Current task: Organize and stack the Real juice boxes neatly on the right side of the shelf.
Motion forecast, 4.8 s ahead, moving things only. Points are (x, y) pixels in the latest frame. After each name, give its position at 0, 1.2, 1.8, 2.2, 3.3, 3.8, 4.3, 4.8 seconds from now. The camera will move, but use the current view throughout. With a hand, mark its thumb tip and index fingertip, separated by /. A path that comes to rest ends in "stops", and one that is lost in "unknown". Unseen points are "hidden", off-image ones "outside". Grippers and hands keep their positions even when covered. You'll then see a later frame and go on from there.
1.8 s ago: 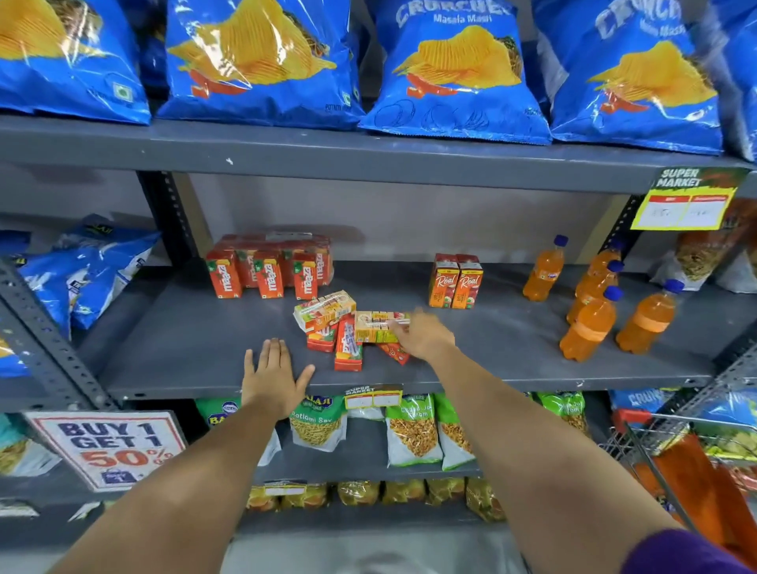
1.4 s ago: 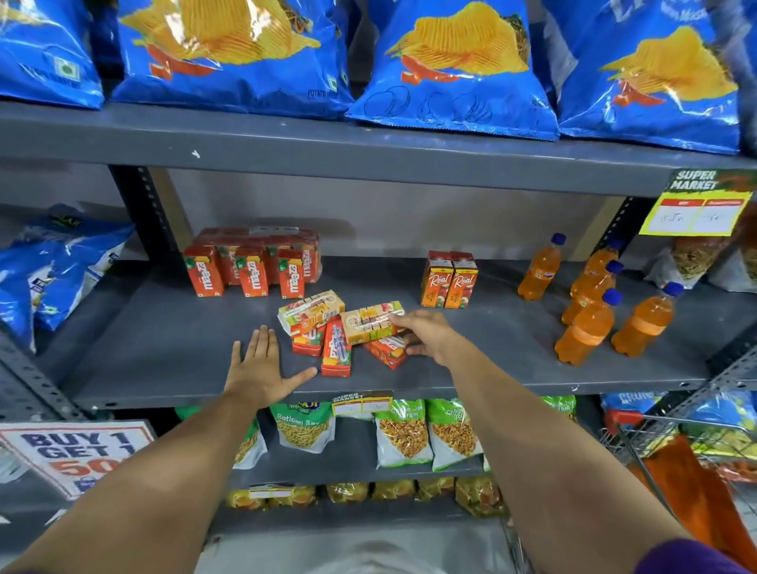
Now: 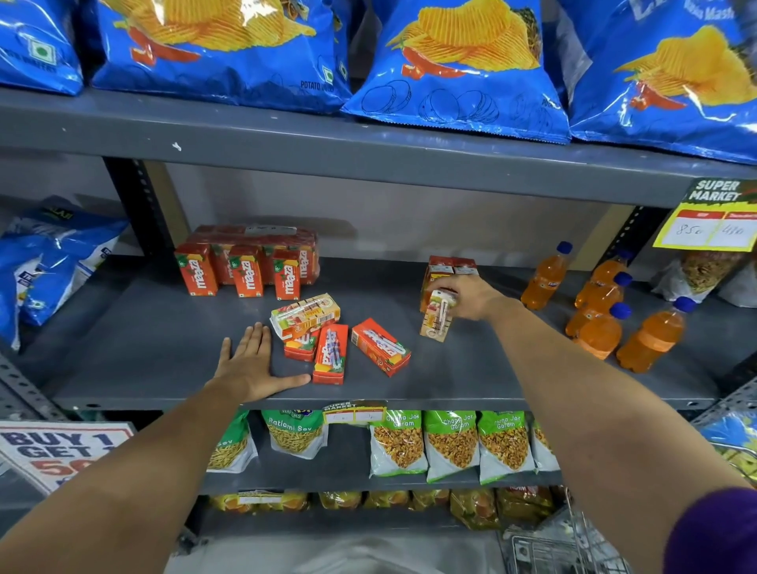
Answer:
Real juice box: (439, 315) (453, 298) (445, 309) stops
Real juice box: (305, 316) (305, 316) (288, 317) (314, 289) (482, 319) (476, 318) (473, 316) (470, 312)
left hand: (310, 375)/(265, 323) (279, 376)/(249, 328) (264, 376)/(238, 323) (277, 356)/(260, 316) (294, 356)/(268, 322) (292, 355)/(268, 322) stops
right hand: (445, 315)/(430, 289) (394, 297)/(407, 285) (301, 331)/(289, 301) (311, 310)/(324, 279) (464, 313)/(506, 315) (483, 290)/(495, 279) (467, 294)/(484, 286) (476, 300)/(473, 283)

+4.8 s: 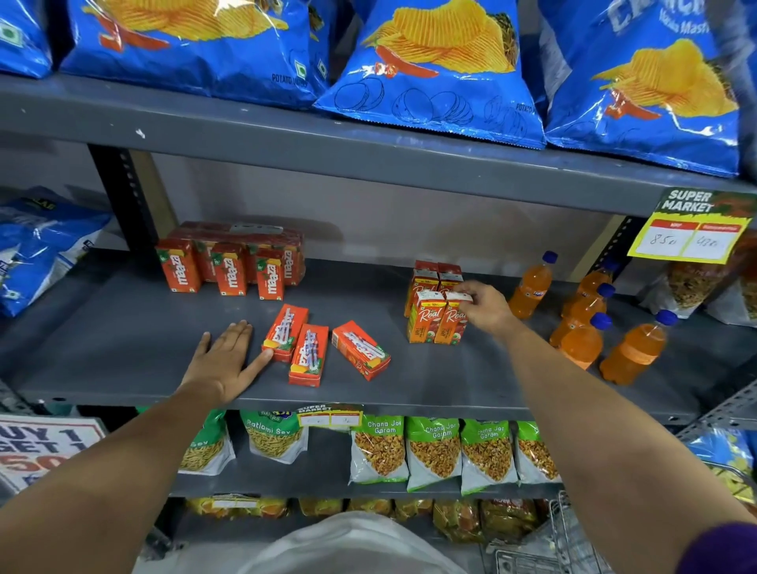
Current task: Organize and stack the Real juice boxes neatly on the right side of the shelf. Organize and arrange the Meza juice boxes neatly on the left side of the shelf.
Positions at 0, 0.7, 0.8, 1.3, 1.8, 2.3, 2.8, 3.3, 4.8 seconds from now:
red Maaza juice box: (285, 333) (285, 333) (285, 333) (278, 342) (268, 337) (228, 310) (164, 290) (150, 287) (154, 292)
left hand: (266, 351)/(247, 321) (218, 374)/(190, 330) (207, 376)/(180, 331) (146, 362)/(128, 321) (141, 349)/(128, 309) (135, 350)/(121, 307) (136, 350)/(121, 307) (136, 348)/(121, 306) (161, 357)/(133, 320)
right hand: (458, 306)/(456, 289) (387, 308)/(379, 297) (356, 317)/(344, 305) (287, 355)/(261, 335) (271, 351)/(257, 330) (215, 322)/(227, 302) (143, 281)/(179, 282) (111, 270)/(150, 261) (308, 336)/(286, 342)

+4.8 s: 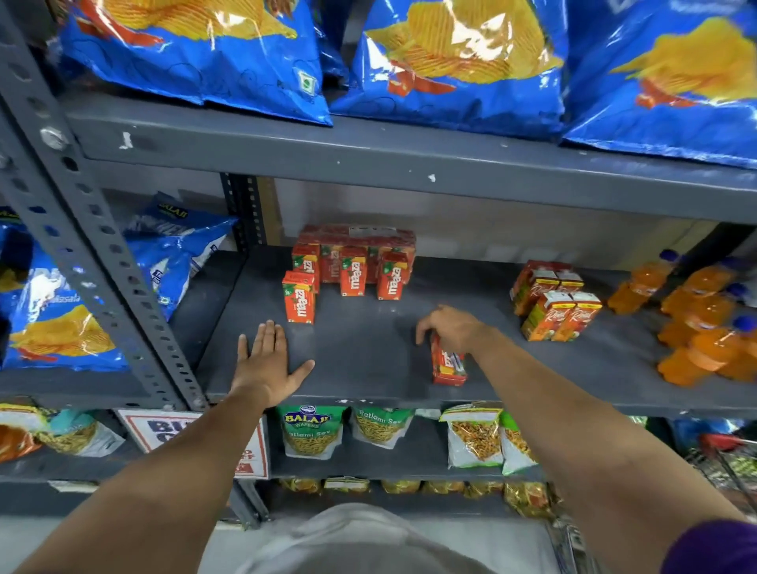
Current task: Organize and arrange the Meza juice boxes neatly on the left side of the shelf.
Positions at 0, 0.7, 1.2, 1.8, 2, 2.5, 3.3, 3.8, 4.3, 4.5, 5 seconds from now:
red Maaza juice box: (447, 357) (415, 343) (363, 300) (350, 293) (349, 295) stops
red Maaza juice box: (484, 342) (484, 342) (484, 342) (484, 342) (484, 342) (484, 342) (484, 342) (492, 349) (479, 340) (457, 332) (394, 302)
left hand: (311, 358)/(276, 323) (313, 359)/(278, 323) (318, 362)/(277, 313) (317, 360)/(276, 313) (316, 360)/(276, 313) (316, 360)/(276, 313) (322, 368)/(298, 326) (362, 371)/(344, 331) stops
right hand: (445, 338)/(421, 342) (425, 346)/(414, 327) (345, 311)/(371, 300) (325, 281)/(354, 266) (327, 280)/(346, 270) (332, 294)/(330, 278) (402, 304)/(404, 287) (467, 337)/(490, 333) (480, 358)/(481, 330) (461, 345)/(452, 316) (413, 299)/(381, 287)

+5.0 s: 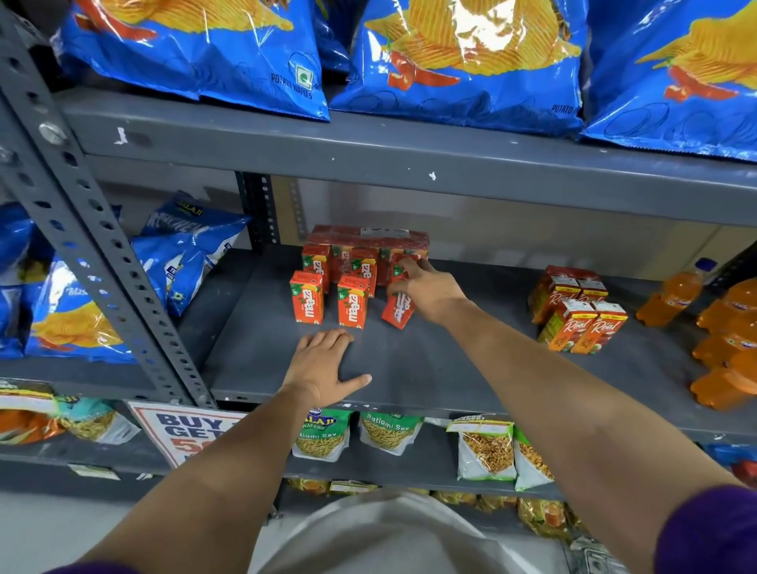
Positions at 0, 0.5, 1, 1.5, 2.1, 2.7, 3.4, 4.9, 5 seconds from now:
red Maaza juice box: (307, 297) (307, 297) (307, 297) (307, 297) (307, 297) (307, 297) (317, 302) (319, 360) (320, 362)
red Maaza juice box: (352, 302) (352, 302) (352, 302) (352, 302) (352, 302) (352, 302) (346, 303) (355, 364) (355, 366)
red Maaza juice box: (400, 307) (394, 303) (400, 305) (404, 304) (407, 304) (407, 305) (373, 304) (389, 364) (389, 367)
left hand: (370, 374)/(351, 337) (369, 374)/(351, 338) (369, 372)/(351, 338) (369, 371)/(350, 338) (367, 374)/(350, 338) (318, 335)/(305, 342) (328, 318)/(319, 303) (340, 387)/(328, 377) (341, 388)/(328, 380)
right hand: (422, 303)/(390, 290) (398, 295)/(384, 278) (384, 283)/(400, 283) (397, 299)/(402, 272) (415, 304)/(401, 278) (409, 313)/(413, 294) (379, 313)/(379, 298) (359, 389)/(372, 368) (360, 391)/(374, 369)

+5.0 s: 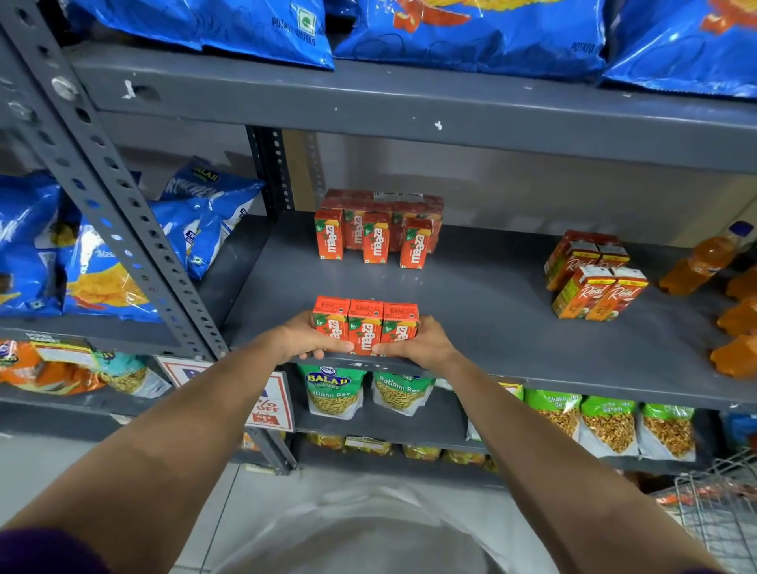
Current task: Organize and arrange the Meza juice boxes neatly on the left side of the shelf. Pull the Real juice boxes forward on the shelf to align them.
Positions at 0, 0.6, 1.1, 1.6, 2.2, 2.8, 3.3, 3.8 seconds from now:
Real juice box: (583, 291) (583, 291) (583, 291) (583, 291) (584, 291) (580, 323) (590, 344) (595, 350)
Real juice box: (616, 293) (616, 293) (616, 293) (616, 293) (615, 295) (619, 329) (630, 350) (633, 355)
left hand: (352, 348)/(340, 340) (351, 358)/(338, 342) (378, 387)/(352, 403) (515, 358)/(500, 366) (591, 312)/(562, 292) (587, 352)/(570, 328) (601, 382)/(581, 356) (608, 390)/(584, 361)
right hand: (370, 350)/(385, 331) (373, 357)/(388, 332) (493, 357)/(495, 355) (589, 347)/(611, 337) (607, 325)/(617, 297) (597, 353)/(603, 334) (601, 380)/(607, 361) (606, 384)/(604, 360)

